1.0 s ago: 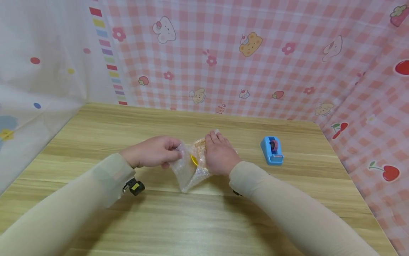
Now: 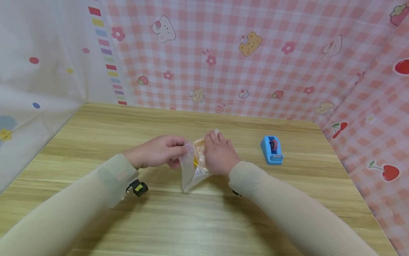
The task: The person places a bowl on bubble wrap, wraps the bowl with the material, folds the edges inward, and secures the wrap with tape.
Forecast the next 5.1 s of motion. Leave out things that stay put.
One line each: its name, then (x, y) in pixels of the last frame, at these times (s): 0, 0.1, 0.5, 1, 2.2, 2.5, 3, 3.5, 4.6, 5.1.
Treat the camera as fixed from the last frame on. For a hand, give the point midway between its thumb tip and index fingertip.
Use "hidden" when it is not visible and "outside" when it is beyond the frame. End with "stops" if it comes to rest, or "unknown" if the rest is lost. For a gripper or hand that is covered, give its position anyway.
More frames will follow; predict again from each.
clear bubble wrap sheet: (197, 161) (197, 161) (198, 160) (198, 159) (202, 159) (203, 157) (206, 154) (208, 153) (212, 151) (212, 152)
left hand: (190, 151) (191, 148) (190, 141) (193, 152) (200, 158) (202, 159) (204, 156) (207, 149) (209, 147) (210, 147)
right hand: (204, 141) (204, 141) (204, 141) (204, 142) (208, 138) (214, 141) (215, 139) (215, 140) (213, 147) (214, 149)

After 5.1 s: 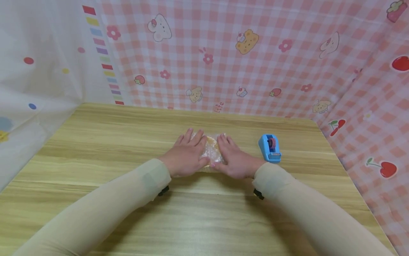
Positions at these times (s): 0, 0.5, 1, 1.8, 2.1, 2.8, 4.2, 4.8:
right hand: (212, 148) (212, 149) (213, 150) (219, 149) (224, 147) (250, 136) (273, 147) (272, 149)

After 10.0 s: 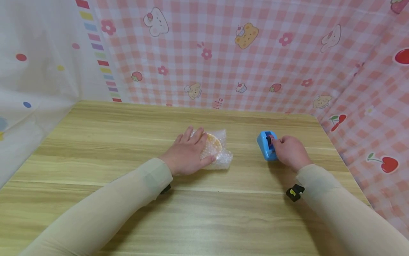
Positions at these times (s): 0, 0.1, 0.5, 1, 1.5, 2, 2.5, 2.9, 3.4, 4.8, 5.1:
right hand: (271, 143) (271, 143) (272, 143) (272, 144) (273, 146) (271, 145) (273, 147) (273, 147) (273, 147) (275, 155) (275, 160)

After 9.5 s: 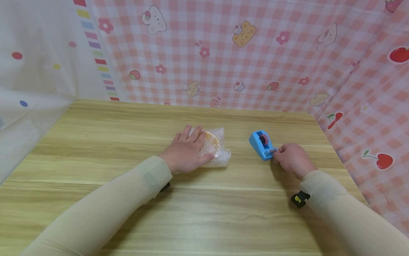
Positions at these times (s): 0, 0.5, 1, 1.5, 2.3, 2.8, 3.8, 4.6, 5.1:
strip of clear tape: (274, 151) (275, 151) (274, 154) (265, 153) (254, 149) (246, 146) (218, 145) (211, 146) (211, 149)
right hand: (271, 157) (272, 159) (269, 161) (260, 154) (250, 149) (242, 146) (218, 145) (211, 146) (211, 150)

